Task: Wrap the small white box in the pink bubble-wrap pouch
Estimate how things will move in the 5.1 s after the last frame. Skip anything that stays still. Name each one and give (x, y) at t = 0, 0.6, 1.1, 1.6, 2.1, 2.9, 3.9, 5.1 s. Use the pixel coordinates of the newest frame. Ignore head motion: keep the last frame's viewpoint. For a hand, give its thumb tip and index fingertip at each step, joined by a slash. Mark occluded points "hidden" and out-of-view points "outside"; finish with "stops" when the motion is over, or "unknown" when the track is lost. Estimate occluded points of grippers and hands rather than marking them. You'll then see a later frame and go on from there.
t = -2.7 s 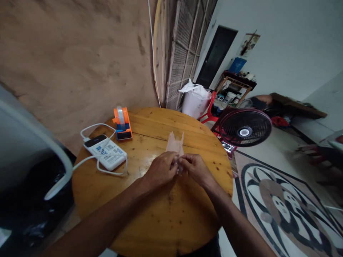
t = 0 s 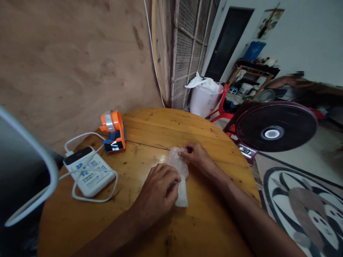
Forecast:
pink bubble wrap: (180, 176) (178, 172) (177, 170) (175, 170) (177, 176) (180, 180) (171, 200) (177, 196)
left hand: (174, 184)/(180, 184) (175, 187)/(182, 190) (183, 197)/(182, 196) (179, 197)/(178, 194) (177, 195)/(179, 191) (176, 191)/(181, 189) (169, 207)/(174, 196) (173, 199)/(175, 192)
right hand: (180, 153)/(186, 154) (180, 145)/(186, 147) (177, 147)/(182, 149) (174, 144)/(182, 145) (184, 169)/(193, 171) (187, 180)/(194, 181) (182, 222)/(187, 222) (184, 218)/(183, 220)

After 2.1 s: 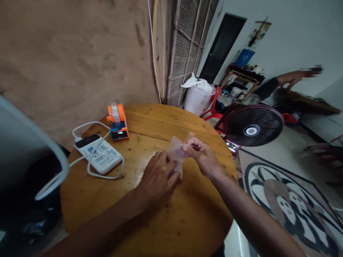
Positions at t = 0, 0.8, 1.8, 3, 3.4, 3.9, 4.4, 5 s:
pink bubble wrap: (177, 156) (179, 158) (173, 172) (177, 170) (178, 158) (177, 158) (178, 159) (181, 163)
small white box with red logo: hidden hidden hidden (175, 173) (177, 165) (175, 165) (178, 163) (182, 167)
left hand: (177, 171)/(177, 169) (175, 168)/(179, 167) (170, 179)/(174, 171) (174, 173)/(175, 169) (178, 155)/(177, 155) (182, 157)/(183, 154) (183, 161)/(186, 155) (185, 165)/(188, 157)
right hand: (184, 148)/(189, 151) (186, 155)/(190, 158) (182, 182)/(184, 184) (183, 182)/(181, 184) (186, 165)/(186, 155) (180, 160)/(182, 148) (185, 155)/(184, 145) (193, 151)/(193, 141)

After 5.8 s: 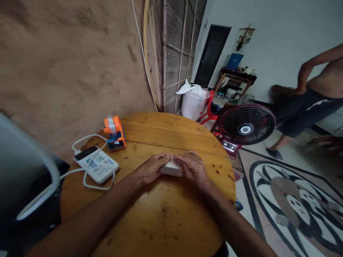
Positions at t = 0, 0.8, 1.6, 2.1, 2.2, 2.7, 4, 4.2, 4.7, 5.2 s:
pink bubble wrap: (172, 167) (173, 160) (174, 166) stops
small white box with red logo: (172, 168) (174, 160) (176, 165) (176, 166) stops
left hand: (173, 157)/(175, 159) (172, 153)/(175, 151) (168, 168)/(173, 162) (172, 173)/(174, 165) (168, 173)/(170, 154) (173, 173)/(178, 167) (169, 171)/(168, 161) (170, 172)/(170, 152) (170, 172)/(175, 150) (171, 172)/(175, 150)
right hand: (181, 162)/(173, 159) (175, 169)/(181, 146) (181, 176)/(186, 153) (177, 175)/(180, 156) (178, 176)/(183, 154) (179, 173)/(178, 159) (182, 173)/(185, 159) (183, 170)/(183, 160) (188, 167)/(184, 163) (181, 166)/(176, 162)

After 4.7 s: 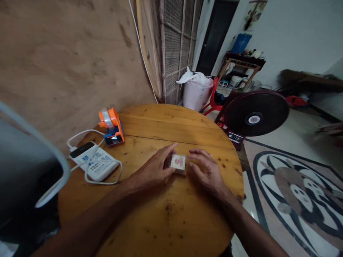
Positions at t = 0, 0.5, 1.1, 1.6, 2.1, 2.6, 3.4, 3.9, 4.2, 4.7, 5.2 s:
small white box with red logo: (178, 163) (176, 163) (176, 163) (175, 163) (175, 162) (177, 163) (176, 163) (177, 167) (177, 168) (174, 174) (174, 174)
left hand: (172, 168)/(177, 145) (174, 168)/(177, 144) (172, 168)/(178, 145) (173, 167)/(176, 144) (176, 167)/(176, 144) (168, 170)/(172, 144) (175, 168)/(173, 145) (178, 174)/(179, 145) (178, 176)/(173, 140) (175, 156)/(174, 140) (171, 161)/(177, 153)
right hand: (192, 163)/(188, 159) (185, 162)/(179, 158) (182, 161)/(178, 160) (181, 160)/(176, 162) (190, 159)/(184, 157) (186, 165)/(183, 158) (183, 157)/(181, 158) (188, 149)/(186, 151) (187, 139)/(186, 143) (187, 124)/(187, 127) (189, 124)/(190, 127)

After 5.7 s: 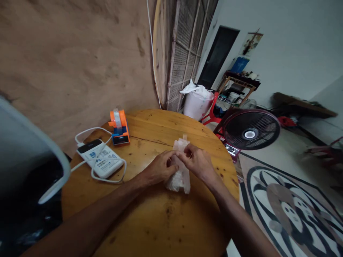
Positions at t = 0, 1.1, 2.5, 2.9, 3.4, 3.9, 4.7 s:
pink bubble wrap: (180, 166) (181, 164) (179, 164) (180, 163) (177, 161) (178, 162) (172, 169)
left hand: (176, 167)/(182, 156) (172, 156)/(173, 145) (166, 150)/(169, 142) (164, 153)/(175, 151) (160, 149)/(166, 137) (169, 148)/(168, 138) unknown
right hand: (178, 153)/(184, 154) (199, 151)/(199, 157) (192, 147)/(192, 152) (195, 146)/(193, 152) (196, 144)/(194, 151) (196, 147)/(195, 153) (197, 149)/(194, 151)

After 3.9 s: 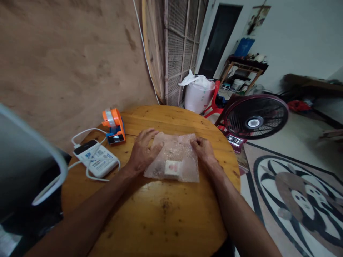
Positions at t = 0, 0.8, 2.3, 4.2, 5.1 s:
pink bubble wrap: (174, 157) (169, 164) (166, 176) stops
small white box with red logo: (173, 169) (173, 169) (173, 169) (207, 167) (214, 169)
right hand: (192, 141)/(192, 147) (194, 143)/(192, 145) (192, 152)/(189, 150) (208, 170)/(207, 161) (182, 167)/(179, 156)

